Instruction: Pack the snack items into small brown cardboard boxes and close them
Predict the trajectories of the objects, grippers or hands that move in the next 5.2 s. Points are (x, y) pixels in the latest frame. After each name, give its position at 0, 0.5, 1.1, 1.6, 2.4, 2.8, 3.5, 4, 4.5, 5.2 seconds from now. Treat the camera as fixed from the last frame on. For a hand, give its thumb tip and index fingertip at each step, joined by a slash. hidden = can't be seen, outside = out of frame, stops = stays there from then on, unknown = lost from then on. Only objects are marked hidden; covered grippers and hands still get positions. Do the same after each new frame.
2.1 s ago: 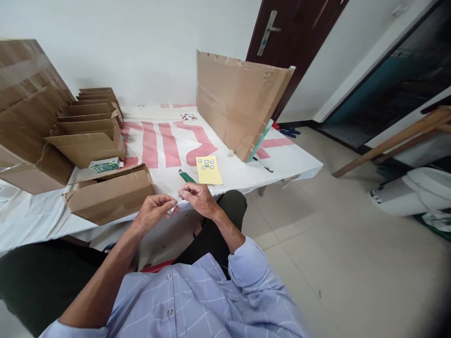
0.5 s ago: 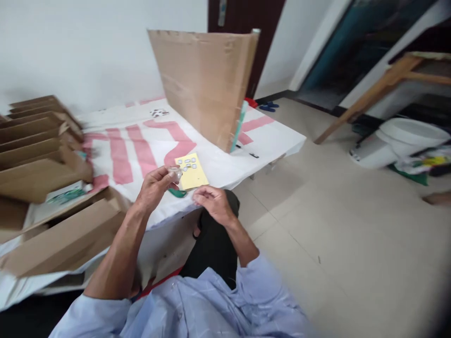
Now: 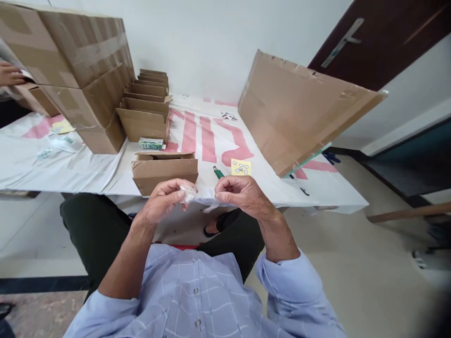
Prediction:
crumpled wad of clear tape: (188, 193) (183, 213) (179, 212) (183, 215) (182, 213) (176, 200) (184, 214) (180, 218) (179, 223) (180, 230)
left hand: (189, 192)/(192, 192) (186, 216)/(192, 213) (184, 215)/(190, 209) (188, 218)/(193, 209) (181, 216)/(187, 205) (181, 201)/(180, 189) (179, 218)/(193, 214) (183, 221)/(190, 218) (184, 223)/(190, 222) (188, 233)/(186, 223)
right hand: (214, 195)/(220, 197) (186, 198)/(191, 196) (189, 205)/(187, 196) (192, 205)/(192, 210) (197, 205)/(198, 213) (194, 207)/(192, 214) (184, 214)/(187, 224) (184, 216)/(185, 223) (188, 238)/(188, 210) (187, 219)/(191, 226)

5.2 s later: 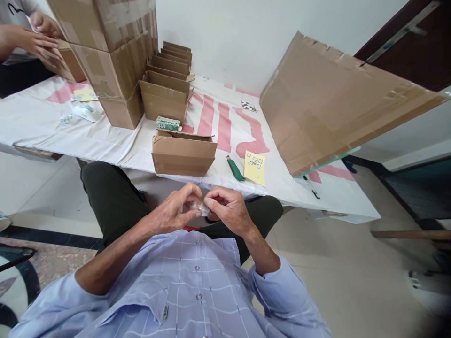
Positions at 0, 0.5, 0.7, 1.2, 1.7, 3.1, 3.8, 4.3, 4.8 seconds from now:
crumpled wad of clear tape: (201, 207) (206, 200) (208, 202) (204, 192) (211, 191) hidden (284, 172) stops
left hand: (202, 213)/(201, 203) (200, 204)/(212, 200) (201, 203)/(213, 200) (210, 200)/(204, 192) (214, 199)/(212, 188) (187, 188)/(186, 187) (157, 142)/(155, 138) (160, 133)/(167, 140) (171, 153)/(175, 142)
right hand: (204, 199)/(206, 206) (202, 193)/(205, 198) (202, 192)/(205, 197) (210, 188)/(203, 187) (213, 189)/(208, 192) unknown

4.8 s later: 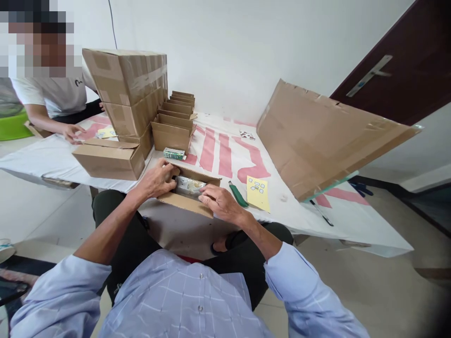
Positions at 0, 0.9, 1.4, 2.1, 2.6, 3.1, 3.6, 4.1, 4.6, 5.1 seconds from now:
small brown cardboard box: (187, 190) (198, 191) (200, 188) (205, 190) (198, 174) (200, 167) stops
white Super Meal snack pouch: (189, 186) (189, 186) (195, 190) (209, 168) (242, 147) (204, 178) (200, 203) (202, 191) (219, 175) (204, 196)
left hand: (174, 181)/(178, 171) (178, 187)/(176, 172) (182, 194)/(180, 174) (192, 195)/(192, 177) (185, 176)/(188, 157) unknown
right hand: (199, 198)/(199, 202) (224, 187)/(221, 187) (212, 193)/(212, 187) (221, 163)/(223, 168) (255, 146)/(252, 148) (205, 191)/(197, 188) (213, 207)/(217, 192) (218, 197)/(218, 191) (238, 166)/(234, 155) (216, 186)/(215, 177)

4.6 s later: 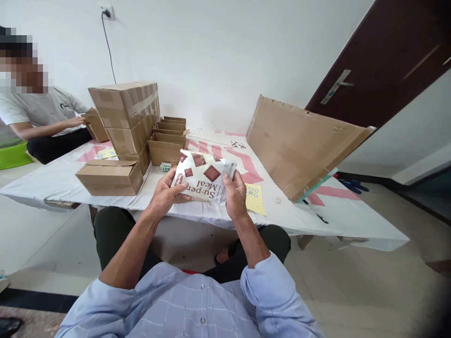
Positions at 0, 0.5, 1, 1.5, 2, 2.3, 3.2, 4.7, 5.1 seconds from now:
small brown cardboard box: (197, 161) (197, 161) (197, 161) (197, 161) (197, 161) (197, 161) (174, 169) (173, 164) (166, 162)
white Super Meal snack pouch: (204, 178) (196, 201) (193, 212) (198, 190) (194, 235) (185, 233) (179, 197) (212, 185) (200, 176)
left hand: (190, 183)/(188, 171) (185, 200)/(186, 198) (185, 209)/(184, 207) (183, 188)/(186, 184) (181, 233)/(185, 225) (181, 239)/(185, 229) (175, 205)/(174, 198) (178, 182)/(172, 188) (176, 182)/(170, 188)
right hand: (225, 172)/(221, 164) (209, 192)/(208, 185) (205, 204)/(205, 201) (215, 181)/(214, 172) (200, 219)/(198, 209) (192, 213)/(191, 203) (187, 171)/(189, 163) (216, 187)/(215, 189) (202, 178)/(202, 181)

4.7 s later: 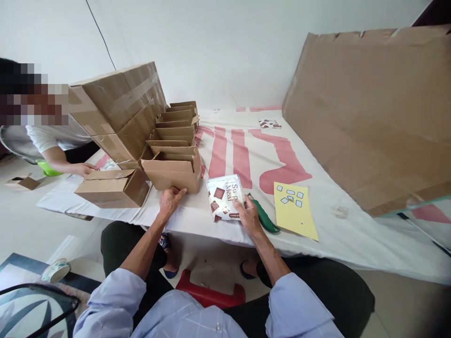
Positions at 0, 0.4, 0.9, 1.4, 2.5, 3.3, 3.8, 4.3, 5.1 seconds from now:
small brown cardboard box: (173, 171) (163, 170) (165, 168) (172, 154) (173, 139) stops
white Super Meal snack pouch: (225, 198) (207, 186) (220, 189) (220, 189) (219, 189) (193, 172) (175, 155) (174, 154) (172, 156)
left hand: (185, 189)/(180, 196) (182, 189)/(177, 196) (181, 185)/(177, 191) (185, 169)/(181, 176) (192, 161)/(186, 165) (183, 174)/(179, 172) (173, 164)/(162, 156) (180, 166)/(175, 161) (101, 180)/(96, 179)
right hand: (231, 199)/(233, 199) (212, 187)/(213, 189) (224, 191)/(226, 194) (225, 190)/(226, 194) (225, 191)/(225, 194) (222, 191)/(221, 190) (219, 193)/(218, 192) (217, 195)/(217, 194) (209, 198)/(212, 197)

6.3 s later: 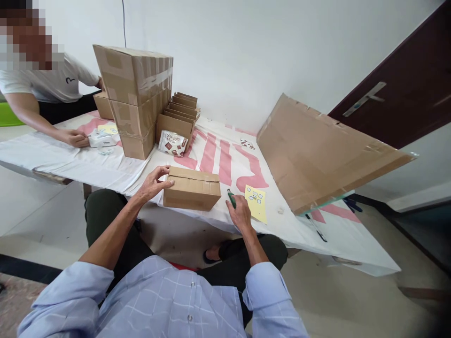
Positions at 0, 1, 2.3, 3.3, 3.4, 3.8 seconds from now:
green utility knife: (232, 199) (226, 181) (243, 172) hidden hidden hidden
left hand: (174, 181)/(168, 176) (173, 182)/(169, 178) (172, 182)/(169, 177) (179, 184)/(175, 180) (179, 184)/(175, 181) (182, 188)/(178, 184)
right hand: (227, 201)/(227, 198) (229, 184)/(224, 187) (240, 175)/(238, 176) (204, 188)/(203, 184) stops

